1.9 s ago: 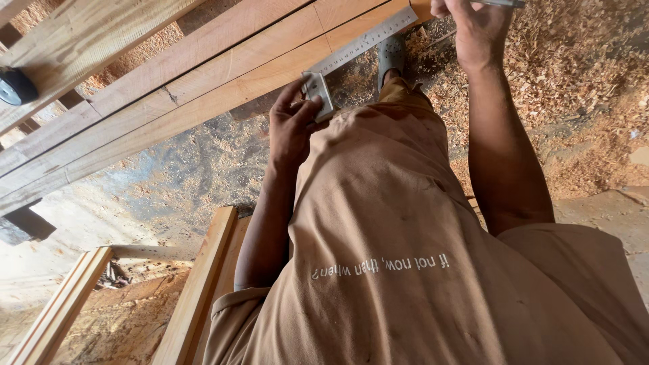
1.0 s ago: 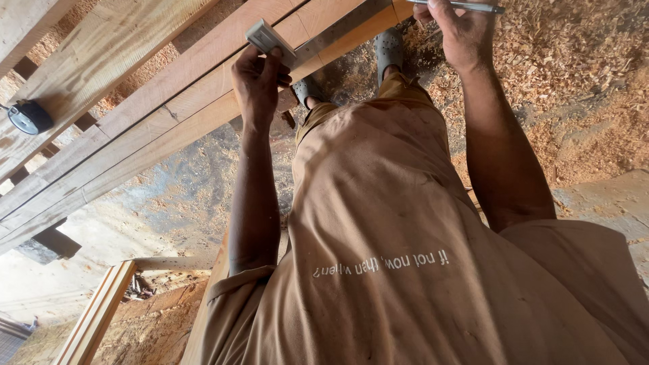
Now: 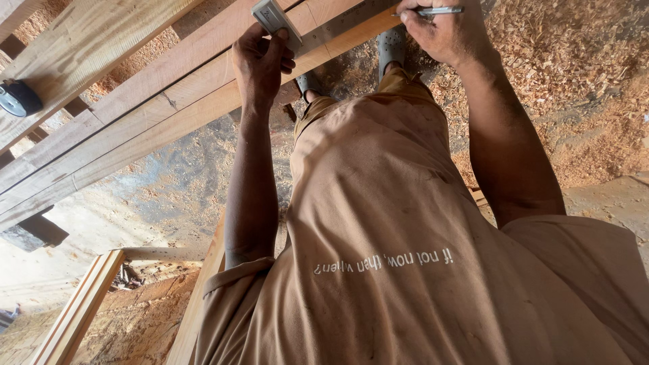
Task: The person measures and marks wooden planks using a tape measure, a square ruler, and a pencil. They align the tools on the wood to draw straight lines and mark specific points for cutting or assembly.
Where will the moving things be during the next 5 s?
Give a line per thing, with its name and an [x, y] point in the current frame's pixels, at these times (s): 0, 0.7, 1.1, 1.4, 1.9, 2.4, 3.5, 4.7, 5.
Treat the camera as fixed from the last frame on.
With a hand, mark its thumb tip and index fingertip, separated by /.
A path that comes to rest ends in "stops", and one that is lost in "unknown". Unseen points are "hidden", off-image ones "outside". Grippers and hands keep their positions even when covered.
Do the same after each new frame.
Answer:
metal try square: [323, 34] [267, 74] [270, 70] [271, 68] [274, 68] [286, 82] outside stops
silver pen: [430, 11] [416, 27] [375, 38] [372, 40] [375, 41] hidden [413, 31] outside outside
left hand: [283, 29]/[286, 33] [225, 69]/[231, 74] [223, 66]/[230, 74] [225, 64]/[231, 72] [228, 63]/[234, 70] [237, 53]/[246, 68] outside outside outside
right hand: [406, 12]/[407, 14] [393, 20]/[388, 23] [354, 37]/[351, 40] [351, 40]/[349, 41] [352, 39]/[356, 43] [346, 69]/[344, 51] [401, 25]/[395, 46] outside outside

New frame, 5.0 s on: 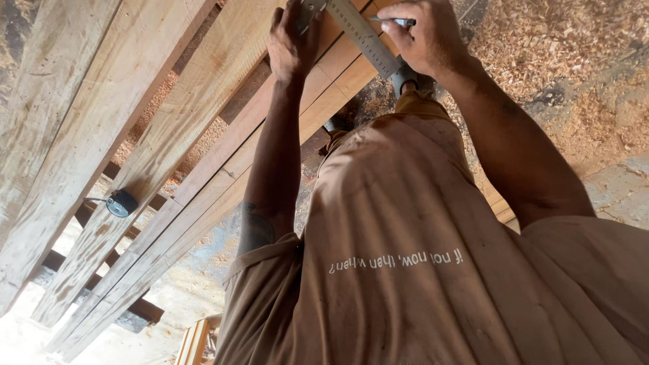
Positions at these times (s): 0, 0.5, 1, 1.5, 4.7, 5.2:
silver pen: [393, 21] [403, 36] [429, 67] [439, 65] [394, 47] [409, 75]
left hand: [316, 14]/[304, 1] [316, 16]/outside [313, 18]/[298, 5] [307, 28]/[294, 13] unknown
right hand: [383, 25]/[384, 21] [397, 40]/[394, 34] [422, 71]/[420, 69] [434, 68]/[429, 58] [378, 50]/[375, 43] [398, 77]/[395, 70]

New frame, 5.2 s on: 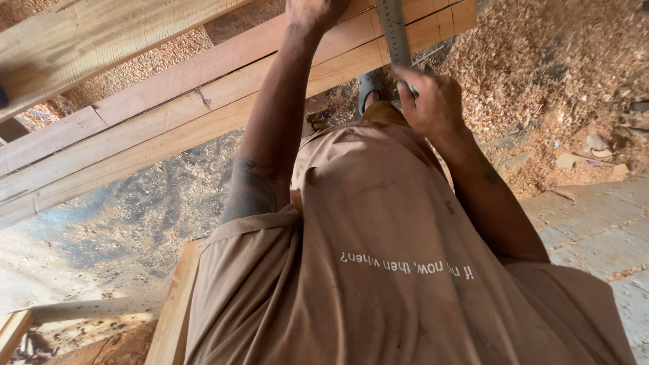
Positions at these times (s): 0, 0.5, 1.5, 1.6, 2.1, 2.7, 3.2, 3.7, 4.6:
metal try square: hidden hidden [235, 304] [226, 315] [194, 332] [118, 323] [87, 248] [85, 251] [58, 261]
silver pen: [408, 84] [411, 139] [238, 266] [224, 282] [173, 298] [84, 290] [94, 247] [59, 220] outside
right hand: [399, 81]/[397, 74] [408, 137]/[404, 133] [232, 260]/[236, 264] [214, 277]/[219, 279] [167, 295]/[172, 296] [79, 289]/[85, 289] [84, 244]/[91, 241] [58, 224]/[62, 221] outside

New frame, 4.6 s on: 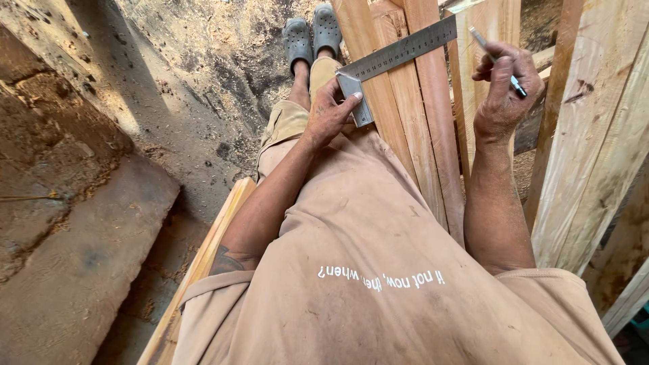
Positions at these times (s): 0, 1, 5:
metal try square: [379, 62] [387, 63] [387, 74]
silver pen: [498, 63] [459, 59] hidden
right hand: [509, 57]/[488, 46] [455, 48]/[444, 47] unknown

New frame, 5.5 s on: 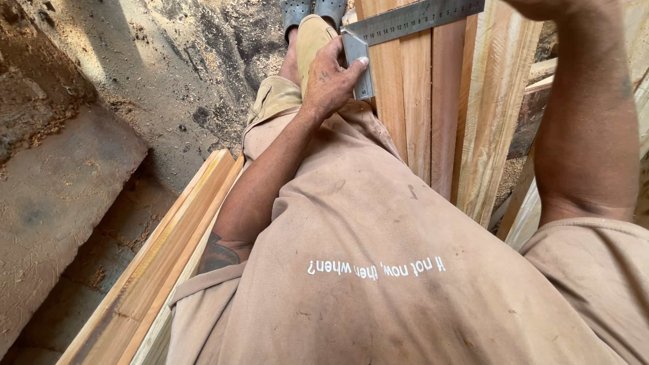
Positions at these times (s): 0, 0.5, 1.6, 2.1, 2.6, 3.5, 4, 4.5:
metal try square: [390, 25] [401, 61] [508, 96] [507, 85] [509, 79] [502, 74] [503, 70] [492, 75]
silver pen: hidden [574, 13] [517, 142] [512, 137] [514, 132] [516, 140] [500, 119] hidden
left hand: [361, 61]/[358, 44] [365, 86]/[366, 75] [502, 67]/[546, 46] [493, 59]/[543, 15] [494, 50]/[551, 10] [494, 40]/[554, 8] [494, 42]/[554, 1] [510, 57]/[528, 15]

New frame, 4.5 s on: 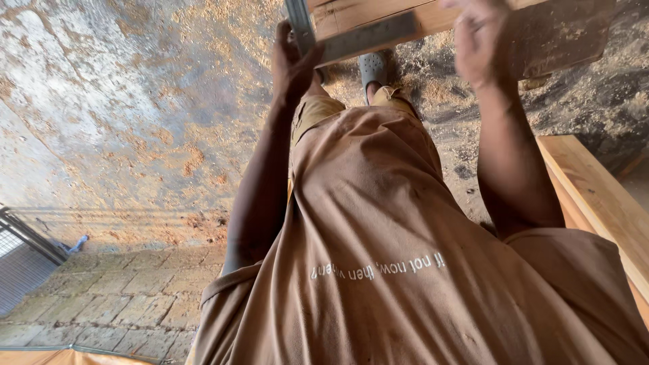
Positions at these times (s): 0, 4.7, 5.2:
metal try square: [347, 45] outside outside
left hand: [321, 39]/[302, 19] outside outside
right hand: [439, 16]/[441, 9] [508, 47]/[505, 35] [505, 46]/[517, 27]

